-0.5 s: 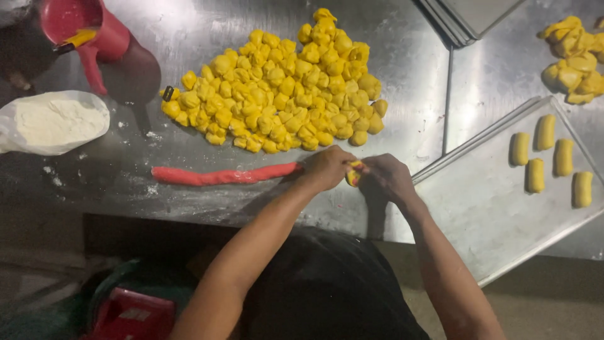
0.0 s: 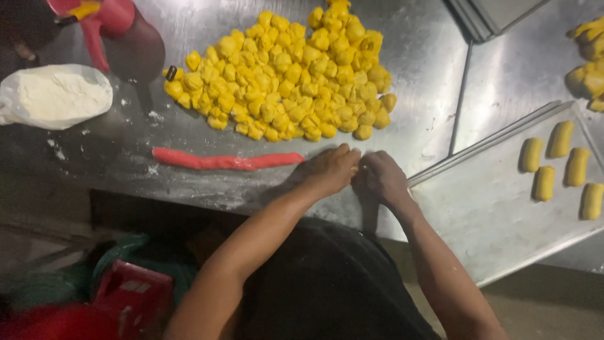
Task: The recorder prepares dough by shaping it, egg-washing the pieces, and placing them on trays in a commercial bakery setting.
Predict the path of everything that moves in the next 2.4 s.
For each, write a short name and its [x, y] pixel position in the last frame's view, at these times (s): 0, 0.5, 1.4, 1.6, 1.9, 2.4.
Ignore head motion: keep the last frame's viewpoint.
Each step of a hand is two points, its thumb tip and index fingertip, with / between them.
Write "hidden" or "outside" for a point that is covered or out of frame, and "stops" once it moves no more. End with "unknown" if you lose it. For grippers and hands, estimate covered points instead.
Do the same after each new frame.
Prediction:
yellow dough piece with red filling: [357, 169] [358, 173] [371, 156] [371, 166] [370, 180] [424, 213]
left hand: [354, 172]/[356, 163] [347, 175]/[352, 164] [225, 217]/[218, 215] [219, 214]/[214, 211] [214, 200]/[212, 199] [252, 203]/[251, 199]
right hand: [362, 176]/[362, 167] [365, 177]/[359, 170] [354, 151]/[398, 134] [377, 120]/[426, 105] [360, 199]/[385, 180] [421, 216]/[430, 207]

